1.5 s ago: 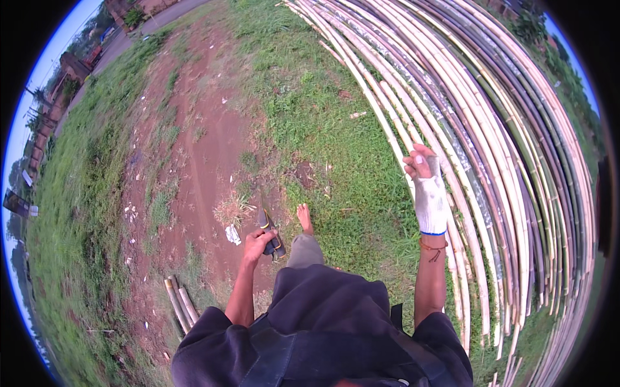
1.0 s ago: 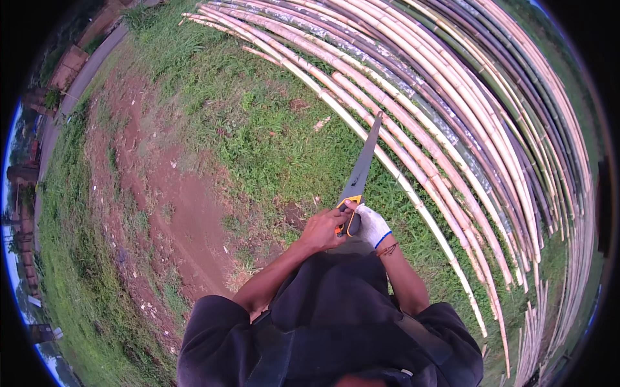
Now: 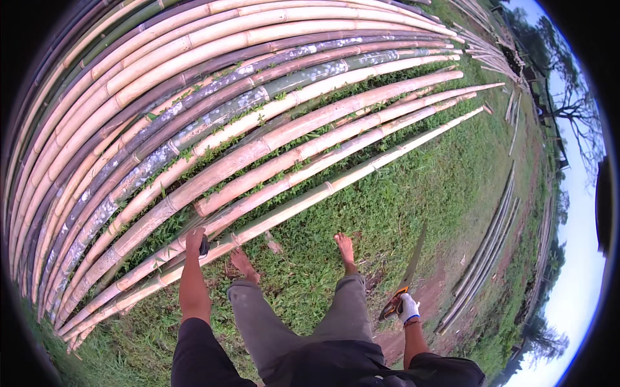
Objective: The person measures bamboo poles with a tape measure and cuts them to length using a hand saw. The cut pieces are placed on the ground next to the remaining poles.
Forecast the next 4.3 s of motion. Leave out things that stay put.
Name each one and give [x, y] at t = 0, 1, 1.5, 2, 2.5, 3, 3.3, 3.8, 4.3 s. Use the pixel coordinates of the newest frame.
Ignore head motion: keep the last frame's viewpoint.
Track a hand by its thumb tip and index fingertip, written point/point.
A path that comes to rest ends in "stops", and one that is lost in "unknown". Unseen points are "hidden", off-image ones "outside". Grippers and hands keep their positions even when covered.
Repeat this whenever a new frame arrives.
hand saw with black and orange handle: [408, 276] [354, 297] [348, 266] [344, 256] stops
black and orange tape measure: [203, 246] [204, 263] [200, 259] [201, 258] [203, 257] [210, 250] [220, 262] [238, 280] [238, 280]
long pale bamboo pole with reddish marks: [315, 147] [322, 189] [302, 187] [320, 169] [295, 181] [300, 177] [300, 174] [311, 167] [300, 174]
left hand: [203, 230]/[195, 232] [208, 245]/[206, 250] [205, 238]/[200, 244] [217, 251]/[204, 231] [224, 256]/[211, 233] [224, 253]/[208, 235] [224, 254]/[207, 242] [228, 258]/[220, 248] [228, 259]/[224, 254]
right hand: [401, 293]/[399, 293] [357, 318]/[355, 315] [335, 287]/[343, 286] [280, 228]/[279, 218] [256, 221]/[250, 209] [262, 224]/[256, 210] [262, 223]/[257, 212] [267, 221]/[262, 206] [234, 245]/[227, 233]

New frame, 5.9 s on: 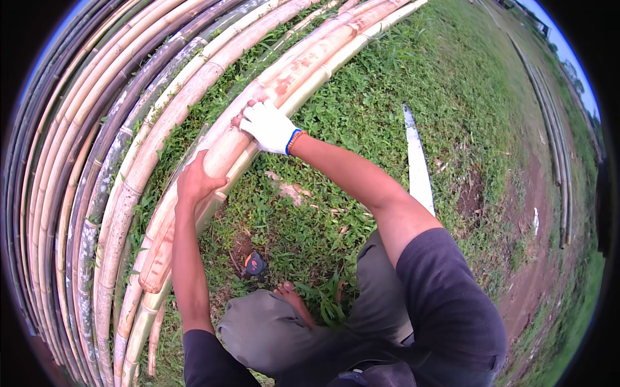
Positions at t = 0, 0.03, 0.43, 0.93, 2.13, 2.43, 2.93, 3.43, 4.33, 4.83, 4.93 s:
hand saw with black and orange handle: [418, 172] [418, 172] [418, 172] [418, 172] [280, 129] [257, 142] [265, 138] [278, 135] [320, 172] [323, 176] [280, 143]
long pale bamboo pole with reddish marks: [271, 97] [270, 94] [278, 106] [302, 80] [280, 97] [272, 107] [277, 98] [275, 99] [268, 105] [273, 103] [273, 102]
left hand: [224, 183]/[203, 149] [227, 184]/[205, 151] [234, 187]/[213, 152] [235, 174]/[216, 147] [243, 164]/[218, 143] [246, 168]/[220, 145] [246, 164]/[216, 143] [244, 161]/[219, 139] [239, 167]/[217, 142] [240, 169]/[218, 145] [243, 163]/[221, 140]
right hand: [253, 134]/[236, 122] [257, 136]/[239, 123] [282, 109]/[271, 98] [372, 188]/[374, 163] [335, 179]/[331, 159] [300, 182]/[294, 159] [307, 182]/[302, 153] [315, 174]/[312, 150] [358, 210]/[357, 186] [359, 215]/[356, 186] [322, 182]/[320, 150]

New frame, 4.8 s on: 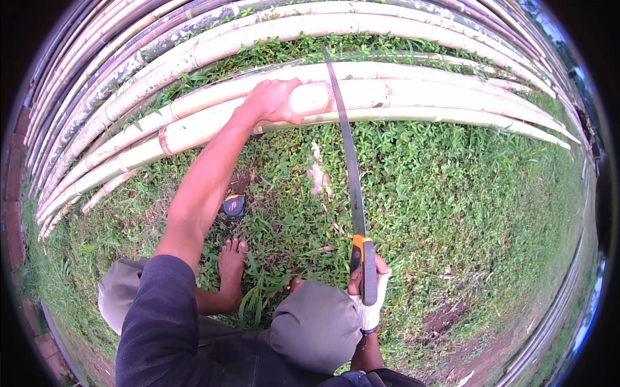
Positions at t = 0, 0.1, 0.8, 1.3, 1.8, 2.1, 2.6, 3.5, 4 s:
hand saw with black and orange handle: [355, 193] [347, 132] [348, 140] [349, 95] [349, 86] [349, 191] [344, 218] [344, 116] [341, 104]
long pale bamboo pole with reddish marks: [373, 94] [374, 94] [375, 80] [380, 90] [384, 90] [369, 92] [363, 85] [372, 86] [375, 84]
left hand: [294, 120]/[296, 84] [301, 118]/[302, 82] [301, 106]/[302, 71] [304, 111]/[304, 76] [305, 111]/[305, 76] [292, 117]/[293, 83] [289, 111]/[291, 78] [297, 107]/[297, 73] [300, 110]/[299, 75]
right hand: [350, 253]/[372, 227] [348, 198]/[373, 171] [350, 212]/[372, 176] [348, 164]/[371, 132] [346, 153]/[368, 121] [340, 248]/[363, 220] [339, 273]/[361, 243] [340, 186]/[362, 155] [340, 179]/[360, 149]

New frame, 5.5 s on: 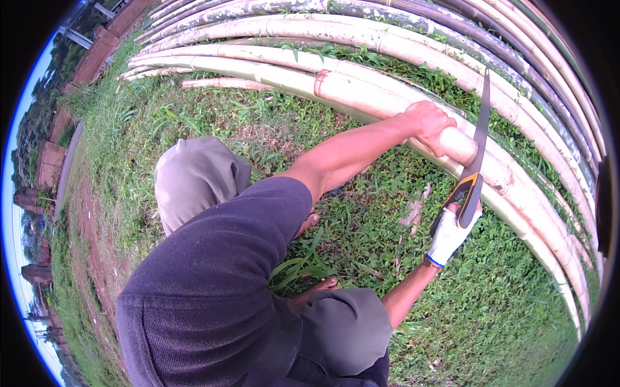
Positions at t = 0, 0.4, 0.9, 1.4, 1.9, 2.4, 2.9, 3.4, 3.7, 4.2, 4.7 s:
hand saw with black and orange handle: [479, 155] [446, 229] [428, 245] [417, 246] [415, 247] [422, 219] [421, 231] [423, 231] [432, 213] [423, 237] [433, 217]
long pale bamboo pole with reddish marks: [496, 174] [489, 174] [491, 174] [488, 174] [488, 175] [487, 168] [491, 180] [489, 184] [491, 176] [489, 176] [492, 155]
left hand: [436, 156]/[449, 125] [436, 161]/[450, 131] [431, 156]/[446, 127] [426, 150]/[440, 122] [424, 150]/[439, 122] [424, 145]/[438, 119] [437, 154]/[454, 129] [431, 160]/[452, 134] [435, 158]/[456, 134] [436, 159]/[457, 136] [434, 152]/[452, 128]
right hand: [450, 214]/[467, 207] [435, 262]/[452, 256] [411, 266]/[434, 259] [385, 287]/[410, 279] [381, 285]/[408, 275] [385, 260]/[411, 250] [378, 271]/[408, 260] [385, 262]/[417, 249] [394, 257]/[422, 245] [383, 281]/[416, 271] [398, 264]/[428, 251]

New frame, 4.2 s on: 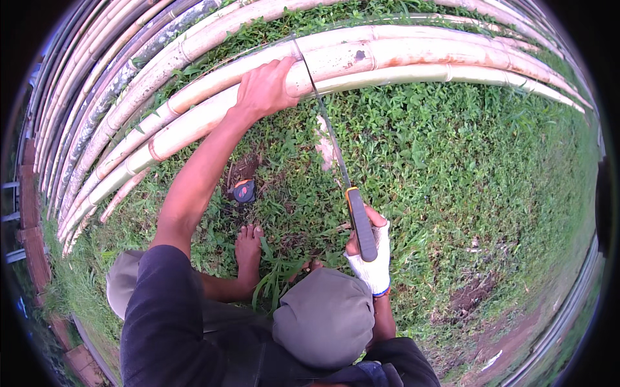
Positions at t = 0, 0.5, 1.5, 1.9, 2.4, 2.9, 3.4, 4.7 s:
hand saw with black and orange handle: [341, 166] [330, 144] [459, 201] [450, 200] [459, 203] [321, 120] [333, 116] [450, 235]
long pale bamboo pole with reddish marks: [356, 57] [341, 40] [402, 37] [402, 37] [402, 37] [402, 37] [402, 37] [398, 78]
short pale bamboo piece: hidden hidden [170, 198] [175, 235] stops
left hand: [294, 93]/[294, 57] [287, 90]/[285, 56] [187, 190]/[193, 150] [277, 78]/[277, 67] [288, 71]/[289, 68] [292, 84]/[290, 81] [290, 86]/[286, 87] [248, 147]/[267, 105]
right hand: [344, 233]/[362, 200] [339, 210]/[355, 174] [418, 236]/[442, 225] [407, 233]/[428, 220] [422, 239]/[449, 229] [347, 208]/[374, 164] [344, 185]/[364, 147] [402, 212]/[418, 195]

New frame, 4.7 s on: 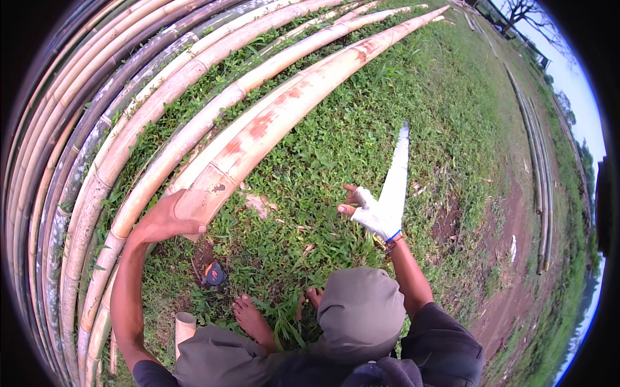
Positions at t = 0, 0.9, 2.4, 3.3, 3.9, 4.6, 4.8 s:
black and orange tape measure: [214, 275] [214, 275] hidden hidden [219, 271] [222, 280] [224, 298]
long pale bamboo pole with reddish marks: [276, 114] [273, 173] [215, 259] [195, 297] [204, 248] [184, 298] [184, 298]
left hand: [200, 232]/[194, 193] [186, 308]/[167, 275] [182, 351]/[167, 343] [212, 311]/[211, 305] [233, 279]/[206, 267] [237, 295]/[215, 274] [218, 301]/[210, 289]
right hand: [344, 207]/[348, 188] [243, 220]/[232, 219] [279, 163]/[268, 166] [267, 187]/[258, 189] [264, 192]/[260, 192] [230, 286]/[211, 264] [236, 304]/[203, 284]

